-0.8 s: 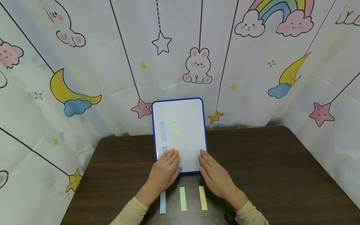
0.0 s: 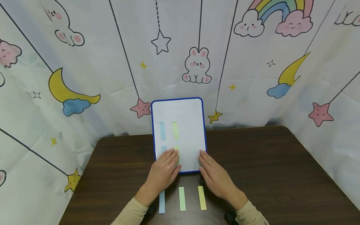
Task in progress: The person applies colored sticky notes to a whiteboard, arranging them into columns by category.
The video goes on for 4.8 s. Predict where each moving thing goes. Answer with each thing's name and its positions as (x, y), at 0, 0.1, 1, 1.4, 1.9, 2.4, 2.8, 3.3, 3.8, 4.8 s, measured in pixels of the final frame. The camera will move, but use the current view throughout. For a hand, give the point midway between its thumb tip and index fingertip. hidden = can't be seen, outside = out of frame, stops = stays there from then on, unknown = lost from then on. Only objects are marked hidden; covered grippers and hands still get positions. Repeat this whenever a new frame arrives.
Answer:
left hand: (181, 162) (181, 161) (187, 175) (193, 183) (200, 197) (206, 201) (207, 200) (206, 202) (202, 204) (202, 198)
right hand: (201, 163) (201, 163) (202, 171) (206, 182) (205, 195) (205, 199) (205, 199) (205, 199) (206, 198) (203, 202)

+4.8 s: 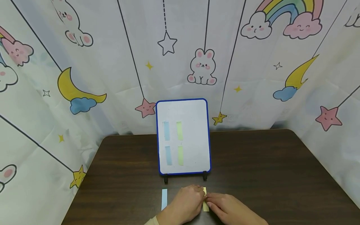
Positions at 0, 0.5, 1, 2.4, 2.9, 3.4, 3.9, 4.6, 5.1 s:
yellow sticky note: (205, 196) (205, 193) (205, 192) (203, 187) (202, 181) (197, 163) (194, 149) (193, 135) (194, 130)
left hand: (204, 200) (207, 198) (206, 196) (204, 187) (203, 180) (199, 163) (197, 149) (194, 135) (193, 129)

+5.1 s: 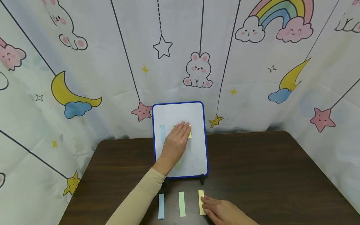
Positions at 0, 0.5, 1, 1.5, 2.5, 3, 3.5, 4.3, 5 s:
left hand: (190, 131) (192, 133) (191, 133) (191, 133) (192, 135) (193, 136) (193, 140) (193, 145) (193, 145)
right hand: (202, 209) (202, 208) (202, 209) (201, 205) (202, 170) stops

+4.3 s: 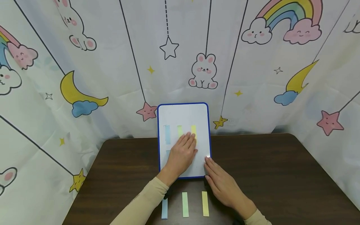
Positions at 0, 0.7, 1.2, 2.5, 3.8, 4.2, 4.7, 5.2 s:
left hand: (197, 146) (198, 145) (198, 146) (203, 172) (207, 200) (207, 204) stops
right hand: (206, 171) (206, 171) (206, 171) (212, 180) (210, 204) (210, 206) stops

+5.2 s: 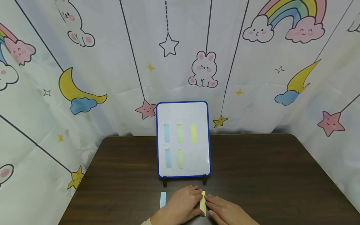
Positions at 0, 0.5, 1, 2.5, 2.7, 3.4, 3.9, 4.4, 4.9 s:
yellow sticky note: (203, 203) (204, 203) (203, 201) (204, 198) (204, 198) (204, 196) (203, 193) (202, 190) (199, 183)
left hand: (206, 206) (206, 207) (205, 205) (204, 202) (204, 203) (204, 198) (204, 193) (203, 190) (199, 185)

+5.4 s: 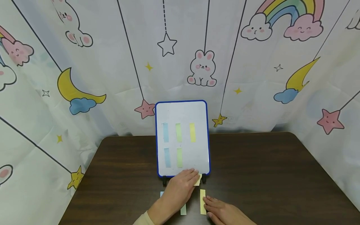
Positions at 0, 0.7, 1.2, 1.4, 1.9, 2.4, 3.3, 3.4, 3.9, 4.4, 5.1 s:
yellow sticky note: (199, 180) (195, 171) (195, 165) (195, 163) (194, 158) stops
left hand: (198, 182) (196, 172) (195, 165) (195, 163) (194, 159) (194, 155) (194, 157) stops
right hand: (206, 212) (207, 213) (206, 212) (206, 211) (206, 210) (207, 212) (206, 212) (207, 213) (206, 213) (205, 208) (202, 180)

